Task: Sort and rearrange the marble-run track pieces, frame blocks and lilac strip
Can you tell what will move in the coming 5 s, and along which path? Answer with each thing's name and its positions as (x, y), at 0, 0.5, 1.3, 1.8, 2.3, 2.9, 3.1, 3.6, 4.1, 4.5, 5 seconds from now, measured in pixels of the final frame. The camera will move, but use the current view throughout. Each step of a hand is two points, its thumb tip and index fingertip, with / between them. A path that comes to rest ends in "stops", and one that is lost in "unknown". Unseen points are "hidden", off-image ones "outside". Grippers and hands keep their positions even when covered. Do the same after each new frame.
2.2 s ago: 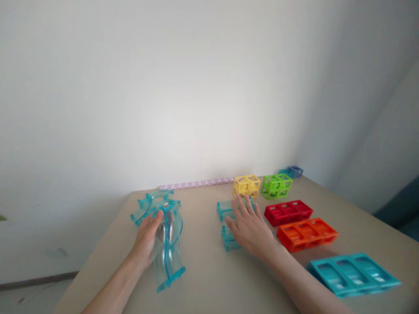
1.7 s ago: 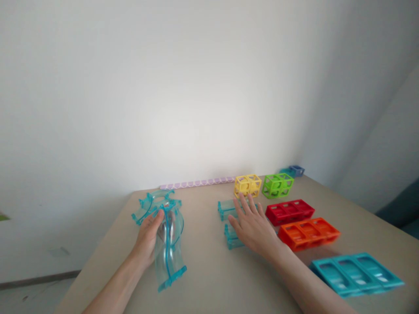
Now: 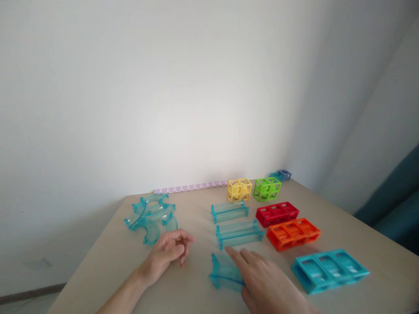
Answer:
straight clear blue track tube: (232, 273) (196, 239) (202, 223) stops
curved clear blue track half: (160, 229) (160, 229) (160, 229) (160, 229) (160, 229) (160, 229) (160, 229) (169, 227) (161, 230) (166, 243) (157, 255)
curved clear blue track half: (159, 213) (159, 213) (159, 213) (159, 213) (159, 213) (159, 213) (159, 213) (159, 213) (159, 213) (156, 215) (139, 223)
left hand: (184, 246)/(193, 243) (183, 246)/(186, 244) (207, 249)/(216, 233) (206, 245)/(215, 231) (206, 245)/(215, 230) (209, 253)/(215, 226) (178, 229)/(185, 217) (176, 234)/(177, 220) (146, 215)/(147, 220) (159, 229)/(150, 232) (137, 218)/(150, 216)
right hand: (252, 285)/(225, 252) (189, 224)/(192, 220) (224, 216)/(222, 202) (225, 213)/(223, 200) (224, 213)/(223, 200) (223, 207)/(224, 199) (229, 199)/(227, 193) (158, 312)/(168, 306) (165, 286)/(154, 248) (169, 277)/(158, 256) (161, 299)/(154, 266)

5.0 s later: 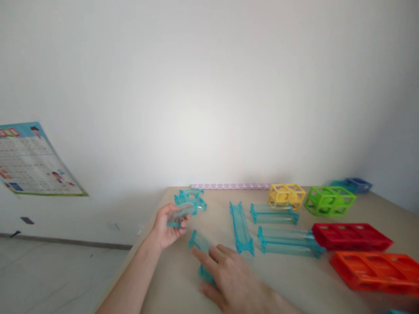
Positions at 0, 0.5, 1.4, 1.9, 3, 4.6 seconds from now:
curved clear blue track half: (204, 250) (196, 260) (191, 262) (203, 249) (209, 252) (311, 285)
curved clear blue track half: (182, 214) (181, 221) (195, 247) (196, 247) (202, 253) (311, 276)
left hand: (180, 209)/(190, 209) (184, 202)/(193, 200) (206, 227)/(211, 236) (203, 226)/(210, 223) (205, 217)/(196, 227) (189, 209)/(186, 198)
right hand: (202, 291)/(195, 257) (215, 274)/(213, 276) (215, 274)/(204, 277) (225, 257)/(215, 249) (217, 258)/(211, 243) unknown

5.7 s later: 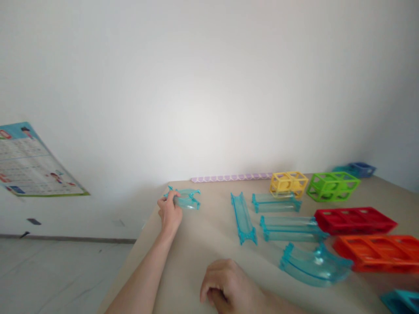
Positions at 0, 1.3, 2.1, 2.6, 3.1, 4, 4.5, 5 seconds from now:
curved clear blue track half: (174, 195) (197, 195) (174, 194) (194, 222) (200, 244) (205, 232) (204, 248) (206, 236)
curved clear blue track half: (188, 202) (204, 225) (197, 241) (215, 231) (207, 269) (216, 233) (212, 246) (210, 232)
curved clear blue track half: hidden (206, 212) (197, 213) stops
left hand: (173, 207)/(180, 196) (198, 208)/(191, 188) (178, 195)/(168, 186) (188, 215)/(201, 198) (202, 233)/(217, 228) (204, 234)/(211, 205) (202, 226)/(207, 220) (195, 219)/(203, 204)
right hand: (217, 293)/(201, 306) (206, 268)/(195, 242) (205, 268)/(203, 267) (222, 243)/(218, 236) (226, 259)/(212, 273) (217, 259)/(223, 222) (215, 265)/(211, 235) (217, 266)/(223, 229)

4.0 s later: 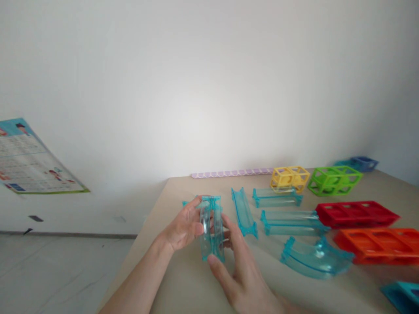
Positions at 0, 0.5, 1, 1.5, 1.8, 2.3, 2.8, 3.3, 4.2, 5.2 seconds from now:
curved clear blue track half: (206, 227) (205, 243) (208, 231) (207, 198) (221, 207) stops
curved clear blue track half: (217, 228) (213, 241) (211, 227) (206, 194) (220, 202) stops
curved clear blue track half: (198, 208) (198, 208) (198, 208) (198, 208) (198, 208) (198, 208) (188, 214) (195, 245) (192, 236) (186, 232)
curved clear blue track half: (204, 206) (204, 206) (204, 206) (204, 206) (204, 206) (204, 206) (194, 210) (211, 238) (222, 242) (219, 238)
left hand: (204, 229)/(212, 200) (202, 221)/(208, 215) (196, 214)/(203, 199) (199, 201)/(199, 190) (220, 218)/(221, 211) (211, 213)/(209, 218) (184, 211)/(186, 200) (199, 227)/(200, 223) (193, 214)/(200, 211) (191, 212)/(191, 210)
right hand: (218, 253)/(224, 217) (216, 259)/(212, 230) (218, 260)/(224, 224) (213, 277)/(201, 249) (211, 280)/(200, 260) (214, 280)/(200, 261) (216, 278)/(201, 268) (209, 262)/(208, 236) (222, 240)/(210, 242) (222, 237)/(209, 240)

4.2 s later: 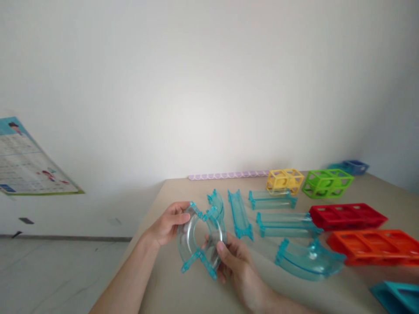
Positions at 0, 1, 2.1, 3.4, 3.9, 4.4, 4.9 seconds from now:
curved clear blue track half: (187, 238) (181, 234) (194, 248) (202, 264) (199, 254) (188, 239) (187, 200)
curved clear blue track half: (215, 244) (213, 240) (206, 245) (213, 250) (209, 250) (195, 235) (187, 196)
left hand: (189, 216)/(197, 213) (186, 214)/(187, 212) (201, 228)/(206, 221) (206, 241)/(207, 238) (203, 226)/(203, 225) (188, 212)/(191, 199) (181, 201)/(180, 198)
right hand: (217, 242)/(205, 244) (217, 239)/(205, 242) (199, 271)/(199, 232) (214, 247)/(218, 271) (212, 249)/(210, 265) (217, 249)/(205, 235) (207, 266)/(200, 245)

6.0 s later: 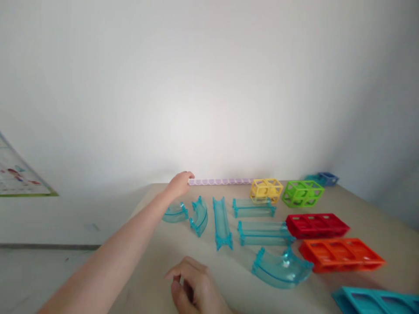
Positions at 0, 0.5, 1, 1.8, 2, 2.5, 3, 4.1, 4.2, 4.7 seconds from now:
lilac and white twist strip: (217, 181) (217, 185) (209, 160) (177, 252) (185, 260) (200, 283) (200, 288) (210, 282) (211, 283) (201, 284)
left hand: (189, 184)/(193, 180) (206, 187)/(205, 182) (176, 164)/(180, 161) (172, 208)/(164, 196) (173, 201)/(179, 196) (199, 227)/(194, 240) (202, 230)/(196, 241) (192, 248)/(198, 250) (190, 246)/(196, 250) (186, 229)/(197, 230)

